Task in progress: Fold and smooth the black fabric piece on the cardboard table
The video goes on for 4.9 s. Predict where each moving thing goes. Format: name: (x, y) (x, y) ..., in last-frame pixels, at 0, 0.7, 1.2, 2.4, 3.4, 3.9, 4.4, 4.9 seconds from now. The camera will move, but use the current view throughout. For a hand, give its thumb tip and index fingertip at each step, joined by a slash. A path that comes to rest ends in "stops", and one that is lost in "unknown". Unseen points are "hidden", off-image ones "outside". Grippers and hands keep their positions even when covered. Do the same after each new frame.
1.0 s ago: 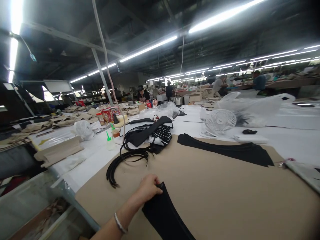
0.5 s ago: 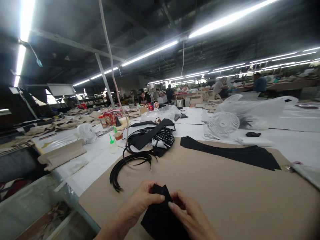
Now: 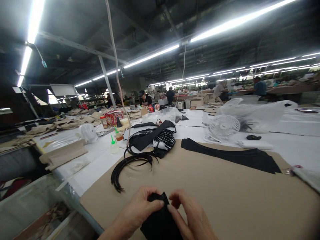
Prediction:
curved black fabric piece: (160, 223) (159, 228) (160, 232) outside (161, 221) (156, 220) outside outside
left hand: (165, 204)/(163, 205) (162, 207)/(164, 209) (162, 209)/(164, 211) (166, 217)/(166, 221) (162, 228)/(170, 226) (170, 235)/(168, 221) (161, 227)/(166, 225) (160, 225)/(165, 225)
right hand: (173, 205)/(170, 204) (173, 209)/(166, 210) (173, 214)/(165, 213) (178, 215)/(174, 223) unknown

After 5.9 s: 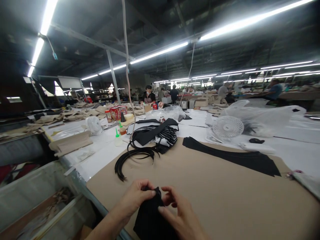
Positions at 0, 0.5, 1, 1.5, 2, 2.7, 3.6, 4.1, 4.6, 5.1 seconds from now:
curved black fabric piece: (151, 221) (146, 219) (146, 218) (146, 216) (146, 217) (145, 217) (146, 215) (143, 217) (147, 216) (147, 217)
left hand: (157, 193)/(155, 193) (145, 192)/(152, 185) (148, 194)/(153, 195) (146, 184)/(150, 188) (143, 197)/(150, 200) (143, 200)/(152, 197) (139, 205)/(150, 196) (139, 205)/(150, 198) (137, 207)/(147, 199) (134, 205)/(146, 198)
right hand: (162, 207)/(161, 190) (165, 211)/(158, 202) (163, 213)/(155, 207) (162, 212)/(154, 206) (161, 210)/(152, 197) (159, 213)/(149, 199) (159, 203)/(150, 191) (151, 209)/(148, 196) (160, 198)/(148, 189) (160, 198)/(149, 187)

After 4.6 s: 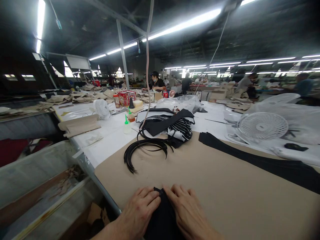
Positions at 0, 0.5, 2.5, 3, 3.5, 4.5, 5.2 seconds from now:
curved black fabric piece: (163, 221) (163, 222) outside outside outside outside outside
right hand: (179, 202)/(163, 187) (178, 201)/(164, 185) outside outside outside outside (209, 239)/outside

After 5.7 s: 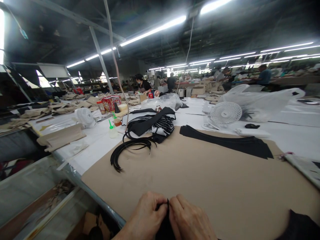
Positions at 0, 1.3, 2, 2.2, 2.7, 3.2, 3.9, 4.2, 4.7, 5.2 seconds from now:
curved black fabric piece: (166, 229) (168, 229) (172, 227) (166, 226) (162, 223) (159, 219) (155, 218) stops
left hand: (167, 206)/(164, 218) (164, 211)/(166, 223) (161, 205)/(160, 214) (160, 202)/(159, 212) (157, 200)/(158, 199) (147, 191)/(153, 191) (147, 199)/(156, 198) (150, 191)/(153, 190) (154, 189)/(158, 195) (154, 194)/(155, 197)
right hand: (176, 207)/(172, 213) (178, 207)/(172, 211) (171, 195)/(168, 196) (170, 211)/(163, 196) (169, 211)/(161, 198) (170, 208)/(159, 198) (166, 207)/(156, 198) (167, 208)/(157, 200) (167, 207)/(156, 199) (165, 207)/(157, 204)

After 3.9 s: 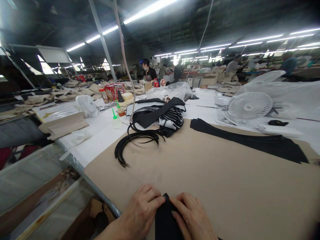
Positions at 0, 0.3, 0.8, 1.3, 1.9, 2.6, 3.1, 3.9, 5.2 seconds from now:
curved black fabric piece: (167, 225) (167, 225) (168, 226) (168, 227) (169, 229) (165, 229) (165, 227) (164, 223) (161, 222)
left hand: (157, 204)/(168, 203) (160, 193)/(165, 193) (165, 192)/(170, 199) (166, 198)/(166, 200) (159, 199)/(166, 201) (157, 204)/(165, 202) (153, 202)/(162, 203) (154, 198)/(165, 196) (150, 199)/(160, 194)
right hand: (179, 211)/(168, 201) (180, 213)/(168, 203) (180, 213)/(167, 202) (178, 212)/(170, 209) (179, 213)/(167, 203) (170, 198)/(165, 200) (170, 195)/(166, 198) (169, 192)/(166, 197) (173, 206)/(161, 195)

